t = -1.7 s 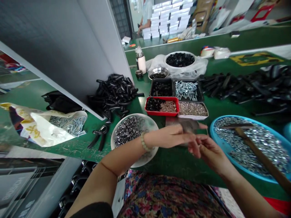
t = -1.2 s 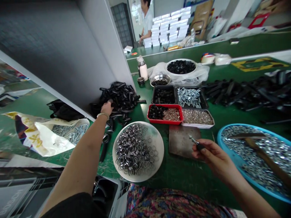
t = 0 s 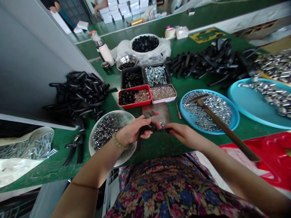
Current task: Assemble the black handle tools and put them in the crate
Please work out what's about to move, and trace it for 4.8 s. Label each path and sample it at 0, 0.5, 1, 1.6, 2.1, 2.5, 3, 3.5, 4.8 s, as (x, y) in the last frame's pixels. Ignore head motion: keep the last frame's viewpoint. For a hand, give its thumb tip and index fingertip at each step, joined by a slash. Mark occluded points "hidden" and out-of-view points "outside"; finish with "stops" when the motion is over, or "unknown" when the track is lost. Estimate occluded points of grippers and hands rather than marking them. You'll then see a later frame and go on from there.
black tool handle with a short barrel: (145, 128) (152, 126) (155, 125) (148, 112) (153, 117) (154, 116) (154, 115) (154, 116) (155, 110)
wooden-handled hammer: (223, 126) (223, 126) (223, 126) (223, 126) (223, 126) (223, 126) (223, 126) (206, 116) (232, 117)
metal pin with black cap and spring: (165, 128) (167, 125) (168, 129) (151, 115) (155, 119) (155, 119) (155, 119) (155, 119) (158, 102)
left hand: (153, 120)/(157, 116) (163, 119)/(157, 115) (168, 132)/(162, 119) (152, 117)/(152, 108) (153, 120)/(155, 112) (154, 121)/(152, 109) (154, 121)/(152, 108) (155, 120)/(152, 112) (153, 100)/(155, 100)
right hand: (171, 132)/(162, 129) (169, 127)/(164, 124) (171, 130)/(169, 123) (149, 103)/(150, 103) (144, 94)/(142, 93) (157, 110)/(157, 110) (162, 110)/(160, 108) (197, 105)/(201, 101) (285, 104)/(290, 106)

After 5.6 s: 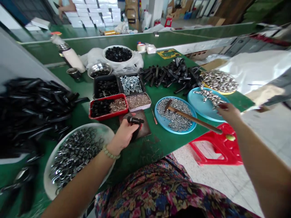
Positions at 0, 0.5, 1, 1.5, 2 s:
metal pin with black cap and spring: (140, 121) (138, 123) (139, 123) (142, 123) (146, 124)
small shiny metal sleeve: hidden (206, 105) (201, 106) (197, 106) (199, 105)
left hand: (140, 124)/(134, 115) (137, 119)/(132, 119) (141, 123)/(133, 119) (143, 124)/(131, 114) (147, 125)/(137, 113)

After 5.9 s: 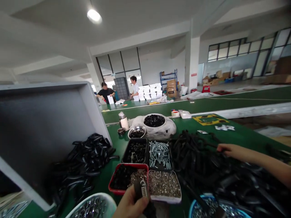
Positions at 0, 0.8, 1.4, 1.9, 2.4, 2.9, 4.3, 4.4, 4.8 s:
black tool handle with a short barrel: (146, 205) outside outside outside outside outside outside outside outside
black tool handle with a curved hook: (219, 152) outside outside outside outside outside outside outside (150, 217)
small shiny metal sleeve: (143, 187) (117, 216) outside outside outside hidden hidden hidden hidden
left hand: (148, 195)/(149, 198) outside outside outside outside outside outside outside outside
right hand: (224, 151)/(221, 150) outside outside outside outside (140, 178)/(141, 180) outside outside outside

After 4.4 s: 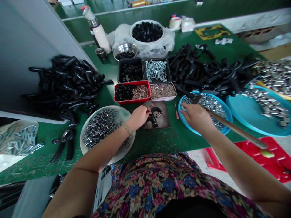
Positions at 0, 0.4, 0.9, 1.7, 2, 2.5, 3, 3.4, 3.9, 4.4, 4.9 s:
black tool handle with a curved hook: (156, 110) (156, 109) (154, 110) (157, 118) (157, 119) (157, 119) (157, 121) stops
wooden-handled hammer: (225, 122) (228, 127) (185, 125) (211, 122) stops
left hand: (149, 113)/(150, 112) (153, 116)/(152, 116) (150, 120)/(151, 111) (150, 115)/(147, 117) (159, 89)/(157, 91) (160, 89)/(158, 91) (151, 112)/(149, 111) (152, 113)/(150, 112) (152, 113)/(150, 113) (151, 118)/(150, 117) (151, 119)/(151, 118)
right hand: (182, 112)/(181, 106) (200, 112)/(199, 106) (170, 114)/(165, 107) (172, 93)/(171, 91) (164, 88)/(165, 88) (163, 89)/(164, 90) (154, 105)/(154, 106) (155, 105)/(155, 107) (155, 105)/(155, 106) (155, 104)/(155, 105) (155, 108)/(154, 108)

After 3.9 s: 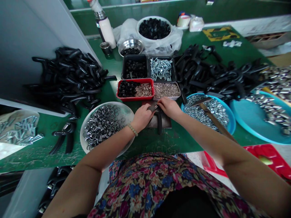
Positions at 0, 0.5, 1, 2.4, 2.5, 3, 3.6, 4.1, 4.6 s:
wooden-handled hammer: (218, 125) (218, 125) (218, 125) (182, 121) (180, 122) (193, 132) (197, 132) (200, 133) (189, 133)
left hand: (154, 112)/(152, 111) (153, 117)/(153, 116) (154, 118)/(153, 117) (153, 120)/(151, 120) (152, 120)/(150, 119) (165, 89)/(164, 90) (161, 106)/(160, 107) (157, 115)/(156, 115) (148, 125)/(150, 117)
right hand: (158, 104)/(158, 105) (159, 103)/(158, 104) (158, 107)/(157, 107) (177, 116)/(174, 108) (177, 118)/(173, 110) (185, 123)/(182, 113) unknown

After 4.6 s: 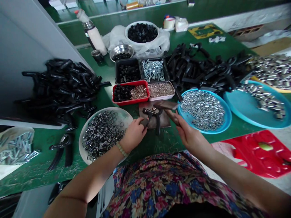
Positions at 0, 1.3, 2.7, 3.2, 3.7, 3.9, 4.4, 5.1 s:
black tool handle with a short barrel: (147, 119) (164, 121) (43, 146) (47, 154) stops
black tool handle with a curved hook: (158, 121) (174, 115) (58, 144) (59, 150) stops
wooden-handled hammer: (184, 130) (215, 124) stops
silver screw: hidden hidden hidden hidden (158, 72) (152, 98) (159, 97) (155, 118)
small black plastic cap: hidden hidden hidden hidden hidden hidden (153, 96) (152, 124)
left hand: (147, 126)/(147, 119) (142, 105)/(143, 101) (61, 140)/(62, 142) (58, 150)/(56, 157) (88, 103)/(87, 103) (130, 78)/(127, 76) (152, 93)/(150, 92) (152, 124)/(152, 120)
right hand: (176, 128)/(172, 114) (170, 113)/(172, 116) (151, 73)/(152, 74) (156, 72)/(158, 72) (154, 74)/(155, 73) (155, 100)/(155, 98) (161, 100)/(161, 97) (159, 116)/(160, 120)

